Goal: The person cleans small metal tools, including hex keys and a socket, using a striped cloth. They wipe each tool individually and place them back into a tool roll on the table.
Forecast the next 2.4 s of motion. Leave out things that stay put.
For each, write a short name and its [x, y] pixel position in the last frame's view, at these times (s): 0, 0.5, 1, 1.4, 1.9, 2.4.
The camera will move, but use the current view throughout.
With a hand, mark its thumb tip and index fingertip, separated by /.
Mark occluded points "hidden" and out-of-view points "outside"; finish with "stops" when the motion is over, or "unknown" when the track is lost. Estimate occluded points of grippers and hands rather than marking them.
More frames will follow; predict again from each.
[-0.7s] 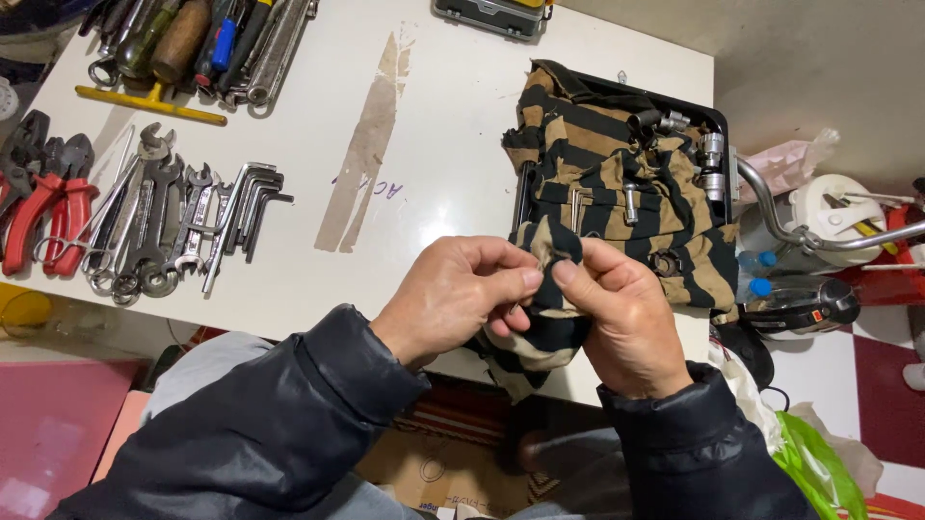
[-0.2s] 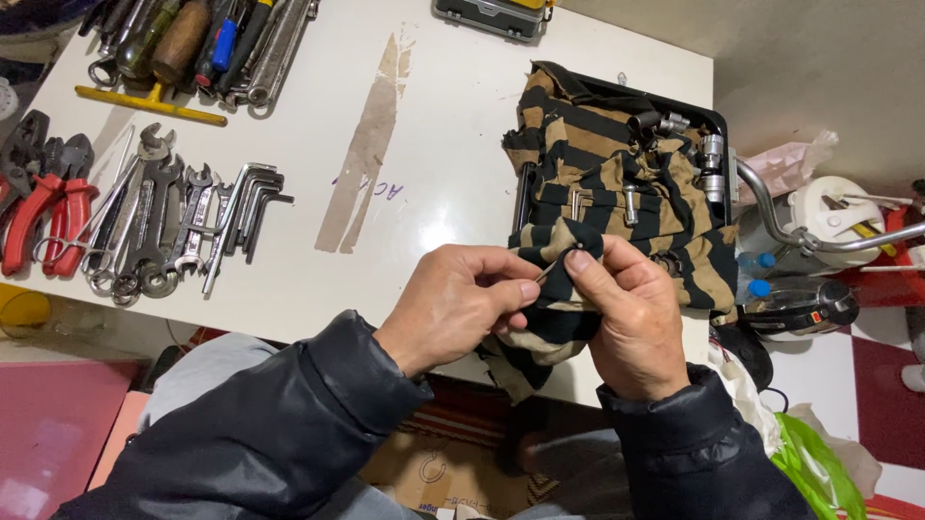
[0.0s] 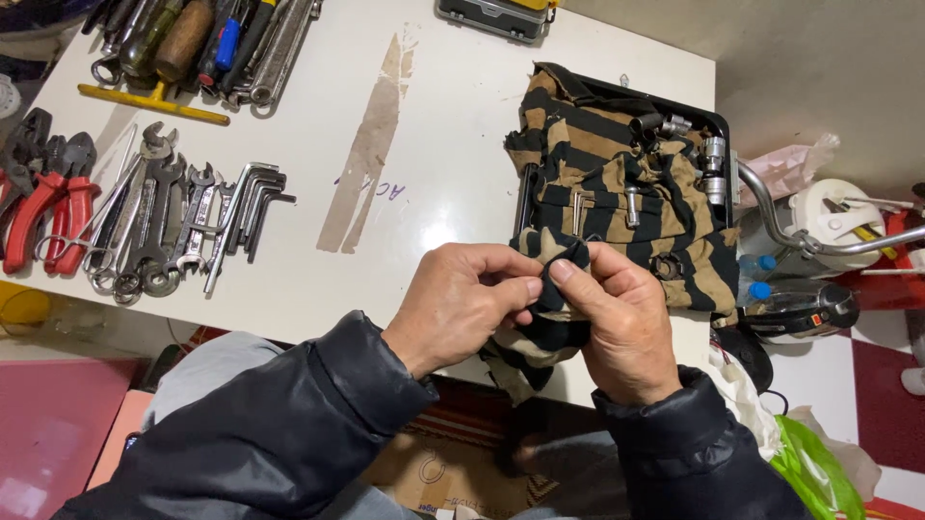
black and tan striped wiping cloth: [543, 321] [552, 321] [553, 322] [563, 309] [563, 315] [530, 331]
small metal hex key: [558, 263] [566, 254] [574, 244] [563, 266] hidden hidden
left hand: [537, 286]/[546, 273] [550, 291]/[559, 276] [546, 284]/[563, 278] [556, 283]/[563, 274] [561, 284]/[567, 274] [566, 258]/[559, 254]
right hand: [553, 265]/[549, 257] [562, 268]/[563, 259] [568, 269]/[568, 261] [593, 256]/[591, 252] [584, 248]/[583, 241] [555, 269]/[553, 261]

